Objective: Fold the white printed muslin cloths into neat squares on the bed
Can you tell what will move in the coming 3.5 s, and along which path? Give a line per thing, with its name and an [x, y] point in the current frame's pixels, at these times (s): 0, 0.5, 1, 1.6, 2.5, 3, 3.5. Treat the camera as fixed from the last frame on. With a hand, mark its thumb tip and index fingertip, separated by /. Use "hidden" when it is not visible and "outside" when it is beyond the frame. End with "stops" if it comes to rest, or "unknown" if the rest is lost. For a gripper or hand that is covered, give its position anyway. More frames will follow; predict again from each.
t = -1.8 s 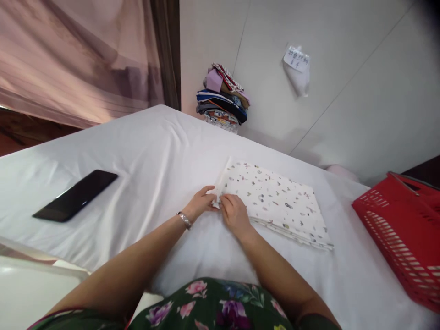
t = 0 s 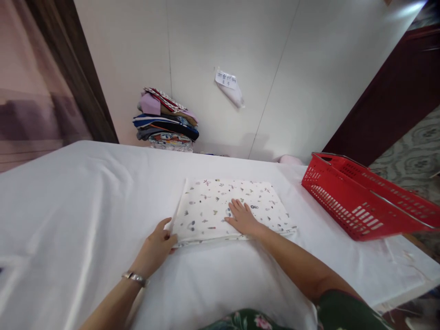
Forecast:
white printed muslin cloth: [230, 209] [233, 207] [231, 208] [224, 208] [233, 207] [255, 205] [263, 200]
left hand: [176, 235]/[173, 220] [175, 237]/[174, 222] [176, 236]/[173, 223] [178, 234]/[173, 223] [180, 227]/[177, 214] [241, 192]/[242, 178] [282, 225]/[280, 212]
right hand: [226, 217]/[228, 203] [185, 227]/[186, 208] [199, 196]/[202, 186] [224, 187]/[228, 180] [219, 212]/[219, 201] [251, 181]/[232, 184] unknown

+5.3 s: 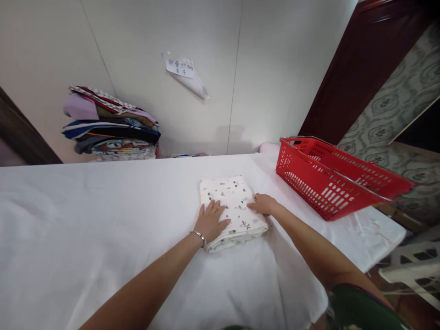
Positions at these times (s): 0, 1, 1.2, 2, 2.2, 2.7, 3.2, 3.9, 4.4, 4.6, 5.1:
white printed muslin cloth: [230, 210] [231, 209] [231, 209] [185, 226] [186, 225] stops
left hand: [228, 219]/[224, 206] [230, 219]/[226, 207] [213, 210]/[205, 202] [153, 209]/[150, 203] [167, 241]/[167, 233] [184, 270]/[183, 257] [189, 265]/[188, 266] [190, 266]/[189, 262] [182, 271]/[184, 261] [185, 265]/[186, 259] [187, 264]/[186, 264]

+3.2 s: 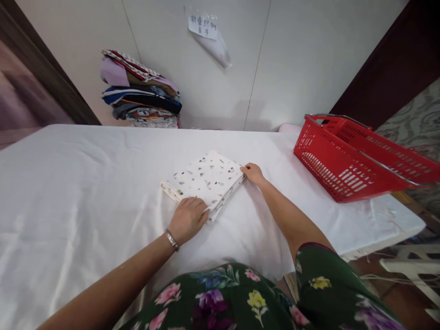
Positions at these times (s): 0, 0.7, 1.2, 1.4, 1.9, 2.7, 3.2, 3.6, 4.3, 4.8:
left hand: [208, 211]/[207, 212] [208, 211]/[207, 210] [202, 214]/[204, 208] [205, 210]/[205, 207] [206, 210]/[205, 211] [208, 214]/[209, 216] [201, 216]/[205, 210] [200, 196]/[194, 184] stops
right hand: [242, 168]/[244, 171] [242, 168]/[244, 170] [242, 168]/[244, 170] [242, 168]/[244, 170] [242, 168]/[244, 170] [240, 167]/[241, 163] [214, 188]/[214, 178] [209, 182]/[210, 172] [204, 163]/[208, 154] [209, 165]/[211, 156]

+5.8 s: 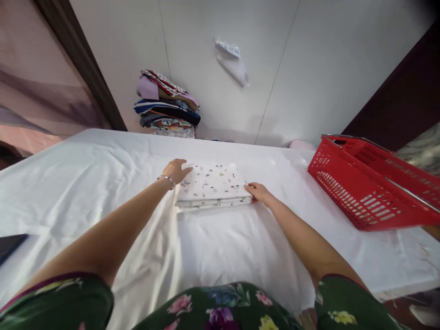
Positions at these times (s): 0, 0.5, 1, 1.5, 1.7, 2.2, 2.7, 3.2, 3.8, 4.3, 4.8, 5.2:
left hand: [191, 168]/[187, 162] [190, 204]/[194, 198] [194, 201]/[193, 200] [199, 196]/[201, 195] [198, 202]/[201, 202] [196, 211]/[199, 205] [204, 193]/[202, 184] [204, 197]/[200, 187] [207, 178]/[199, 169] [174, 174]/[176, 169] [180, 173]/[185, 164] [180, 170]/[185, 166]
right hand: [244, 186]/[245, 187] [251, 198]/[244, 192] [247, 197]/[243, 193] [232, 194]/[228, 194] [232, 199]/[229, 198] [233, 205]/[228, 201] [236, 208]/[227, 203] [218, 174]/[220, 163] [222, 179]/[227, 171] unknown

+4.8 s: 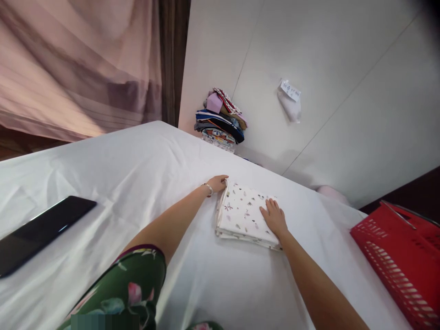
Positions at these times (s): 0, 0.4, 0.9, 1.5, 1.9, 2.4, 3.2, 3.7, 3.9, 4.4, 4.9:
left hand: [224, 186]/[229, 178] [223, 183]/[228, 180] [218, 198]/[220, 195] [216, 224]/[218, 222] [218, 228]/[218, 225] [221, 225]/[220, 226] [224, 230]/[217, 231] [226, 233]/[215, 235] [226, 231]/[218, 236] [222, 228]/[218, 233] [219, 223]/[215, 223]

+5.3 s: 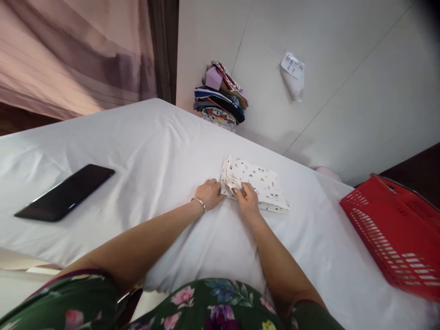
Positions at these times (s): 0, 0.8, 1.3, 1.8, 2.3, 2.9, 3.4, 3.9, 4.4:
left hand: [225, 195]/[220, 193] [224, 197]/[221, 199] [226, 196]/[224, 186] [229, 196]/[224, 191] [226, 196]/[225, 192] [233, 194]/[225, 195] [229, 195]/[224, 193] [233, 191]/[224, 193] [231, 191]/[223, 192]
right hand: [237, 190]/[237, 191] [234, 193]/[233, 190] [233, 194]/[233, 189] [233, 195]/[232, 190] [238, 191]/[235, 191] [235, 193]/[234, 193] [237, 193]/[234, 194] [233, 196]/[229, 193] [266, 204]/[262, 198]

